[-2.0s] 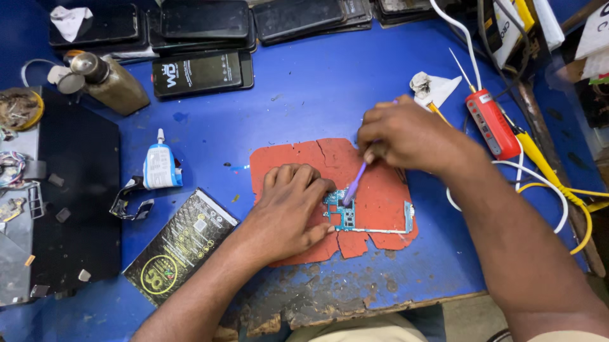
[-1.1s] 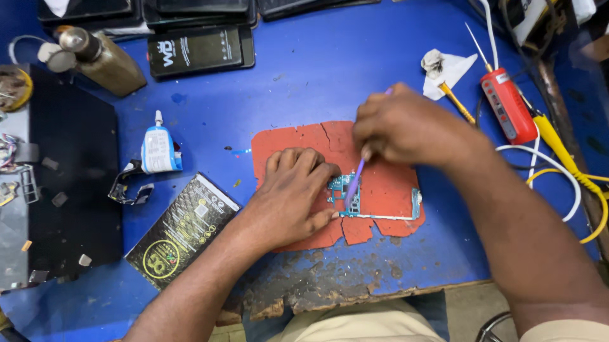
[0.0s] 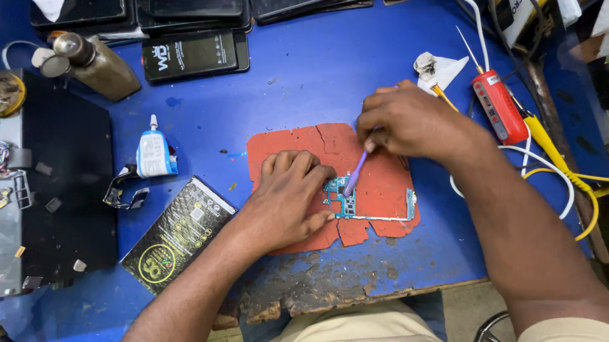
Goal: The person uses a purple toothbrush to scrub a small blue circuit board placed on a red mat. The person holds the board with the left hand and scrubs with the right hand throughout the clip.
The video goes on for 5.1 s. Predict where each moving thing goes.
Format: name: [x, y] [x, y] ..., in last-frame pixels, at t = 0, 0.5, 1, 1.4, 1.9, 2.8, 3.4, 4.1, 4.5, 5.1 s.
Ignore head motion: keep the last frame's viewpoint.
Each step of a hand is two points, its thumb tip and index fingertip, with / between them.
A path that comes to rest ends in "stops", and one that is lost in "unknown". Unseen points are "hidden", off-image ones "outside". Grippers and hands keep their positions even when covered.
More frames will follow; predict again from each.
purple toothbrush: [360, 165] [350, 187] [357, 164] [354, 177] [356, 166] [359, 161] [355, 160] [352, 181] [347, 191] [350, 194]
right hand: [361, 154]/[358, 147] [363, 163]/[361, 160] [360, 152]/[357, 145] [362, 161]/[361, 152] [363, 150]/[359, 143] [363, 147]/[362, 141] [363, 145]/[361, 142] [365, 161]/[363, 155] [365, 162]/[363, 160] [360, 170]/[355, 161]

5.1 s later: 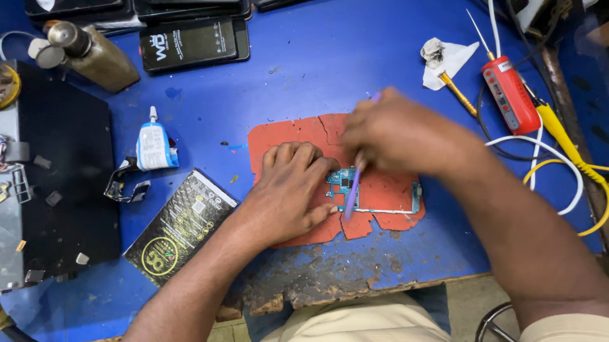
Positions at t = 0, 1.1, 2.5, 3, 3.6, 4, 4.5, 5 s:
purple toothbrush: [355, 186] [360, 166] [364, 162] [367, 162] [357, 167] [366, 162] [352, 172] [379, 134]
right hand: [366, 162]/[360, 153] [369, 144]/[365, 141] [379, 156]/[394, 143] [376, 166]/[390, 150] [368, 171]/[388, 153] [371, 166]/[387, 150] [369, 172]/[382, 152] [404, 117]/[404, 106]

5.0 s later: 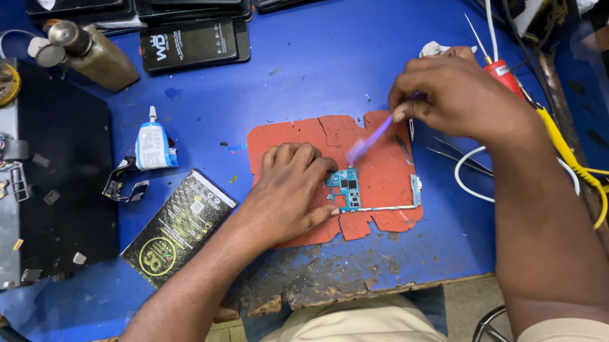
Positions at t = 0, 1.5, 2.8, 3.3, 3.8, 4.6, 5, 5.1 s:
purple toothbrush: [378, 134] [361, 160] [364, 165] [370, 155] [369, 161] [362, 157] [348, 185] [345, 194]
left hand: [334, 216]/[333, 166] [329, 215]/[334, 166] [327, 214]/[335, 167] [329, 204]/[336, 161] [329, 215]/[330, 162] [318, 211]/[330, 164] stops
right hand: [402, 117]/[403, 105] [363, 143]/[362, 138] [371, 147]/[371, 141] [382, 146]/[382, 124] [380, 153]/[380, 130] [360, 150]/[364, 132] [359, 162]/[354, 151] [359, 169]/[357, 159]

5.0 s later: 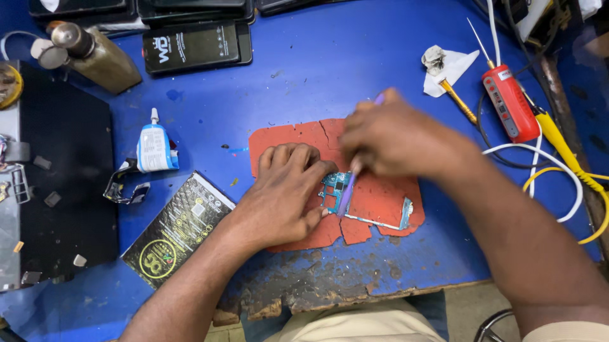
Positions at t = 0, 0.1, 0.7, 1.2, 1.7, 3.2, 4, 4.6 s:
purple toothbrush: [349, 187] [346, 196] [347, 181] [355, 158] [345, 182] [362, 155] [340, 162] [341, 162]
right hand: [360, 165]/[355, 153] [360, 171]/[358, 162] [361, 158]/[360, 147] [358, 153]/[360, 139] [360, 158]/[363, 146] [366, 145]/[367, 133] [352, 153]/[357, 133] [354, 152]/[360, 135]

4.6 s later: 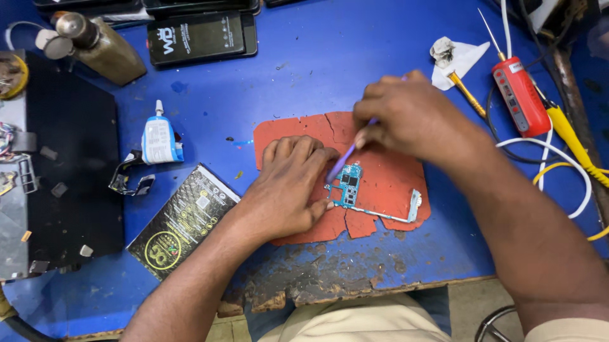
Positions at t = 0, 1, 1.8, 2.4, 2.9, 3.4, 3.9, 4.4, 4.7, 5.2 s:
purple toothbrush: [347, 155] [368, 149] [361, 173] [369, 160] [350, 177] [364, 145] [353, 160] [364, 153] [372, 148] [354, 174]
right hand: [360, 145]/[367, 128] [374, 142]/[376, 125] [375, 159]/[374, 144] [371, 151]/[374, 135] [367, 159]/[367, 148] [371, 139]/[372, 125] [368, 143]/[372, 131] [368, 142]/[370, 135] [373, 142]/[372, 130] [371, 149]/[372, 140]

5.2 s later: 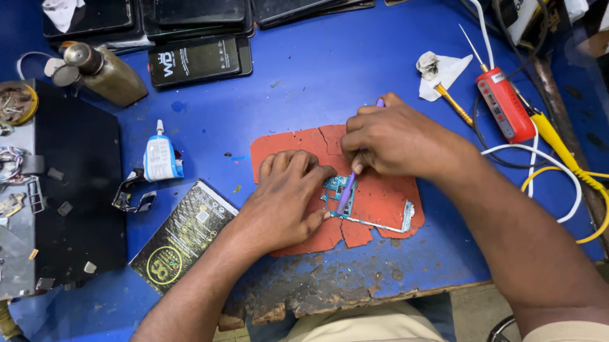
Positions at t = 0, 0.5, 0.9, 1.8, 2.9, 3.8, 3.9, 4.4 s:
purple toothbrush: [349, 184] [365, 158] [364, 160] [350, 186] [359, 166] [349, 184] [362, 162] [348, 182]

